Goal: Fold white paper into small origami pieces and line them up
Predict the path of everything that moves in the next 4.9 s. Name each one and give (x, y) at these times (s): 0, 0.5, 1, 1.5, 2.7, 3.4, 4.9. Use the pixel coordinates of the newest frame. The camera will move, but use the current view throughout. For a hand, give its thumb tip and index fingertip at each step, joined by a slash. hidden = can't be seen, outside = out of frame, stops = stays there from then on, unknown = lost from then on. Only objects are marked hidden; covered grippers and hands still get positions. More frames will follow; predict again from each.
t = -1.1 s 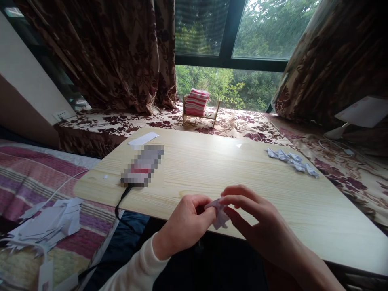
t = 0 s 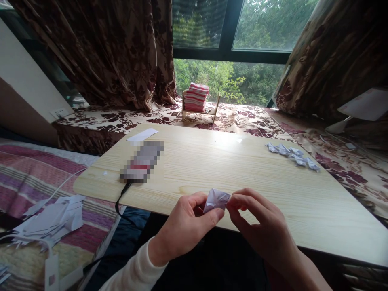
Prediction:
white folded origami paper: (216, 200) (213, 201) (214, 203) (212, 203) (213, 204) (213, 203) (213, 210)
left hand: (225, 209)/(224, 215) (219, 200)/(218, 216) (220, 203)/(223, 215) (219, 209)/(213, 219) (217, 208)/(214, 219) (217, 206)/(214, 220) (220, 208)/(215, 218)
right hand: (232, 206)/(228, 209) (228, 210)/(222, 211) (227, 209)/(227, 207) (227, 212)/(225, 214) (229, 211)/(224, 216) (227, 212)/(221, 216) (229, 206)/(221, 211)

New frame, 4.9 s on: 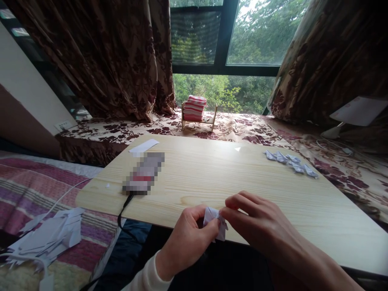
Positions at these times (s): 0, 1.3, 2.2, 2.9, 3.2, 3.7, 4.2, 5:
right hand: (230, 216)/(222, 222) (222, 213)/(219, 217) (225, 222)/(222, 226) (230, 225)/(217, 223) (227, 223)/(217, 222) (234, 222)/(219, 223) (230, 223)/(220, 226) (224, 225)/(220, 225)

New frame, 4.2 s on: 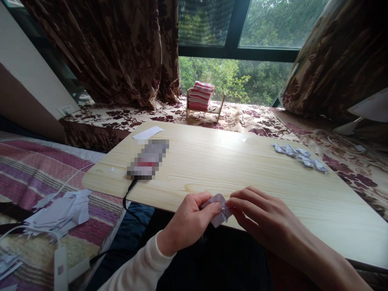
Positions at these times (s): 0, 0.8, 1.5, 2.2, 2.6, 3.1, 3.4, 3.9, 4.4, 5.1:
left hand: (225, 203)/(220, 216) (225, 203)/(220, 216) (226, 204)/(217, 216) (221, 207)/(219, 218) (222, 205)/(214, 217) (221, 212)/(218, 218) (223, 212)/(217, 220) (224, 212)/(216, 220) (223, 207)/(216, 219) (224, 205)/(223, 218)
right hand: (236, 210)/(225, 213) (230, 212)/(225, 212) (232, 210)/(225, 212) (232, 211)/(225, 213) (231, 211)/(224, 213) (231, 210)/(225, 212) (231, 209)/(226, 213) (230, 207)/(226, 213) (232, 206)/(224, 209) (228, 202)/(225, 208)

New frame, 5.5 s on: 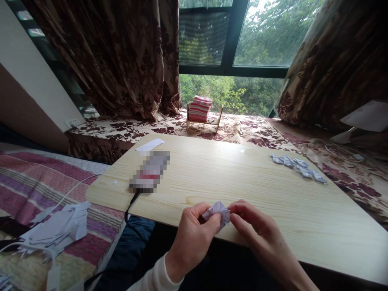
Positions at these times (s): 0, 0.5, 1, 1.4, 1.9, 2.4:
left hand: (221, 214)/(216, 226) (223, 216)/(215, 228) (221, 210)/(221, 218) (220, 208)/(221, 220) (224, 210)/(223, 221) (227, 212)/(225, 223)
right hand: (231, 213)/(227, 217) (226, 208)/(226, 221) (224, 213)/(224, 225) (227, 212)/(227, 225) (226, 214)/(225, 226) (231, 208)/(231, 227)

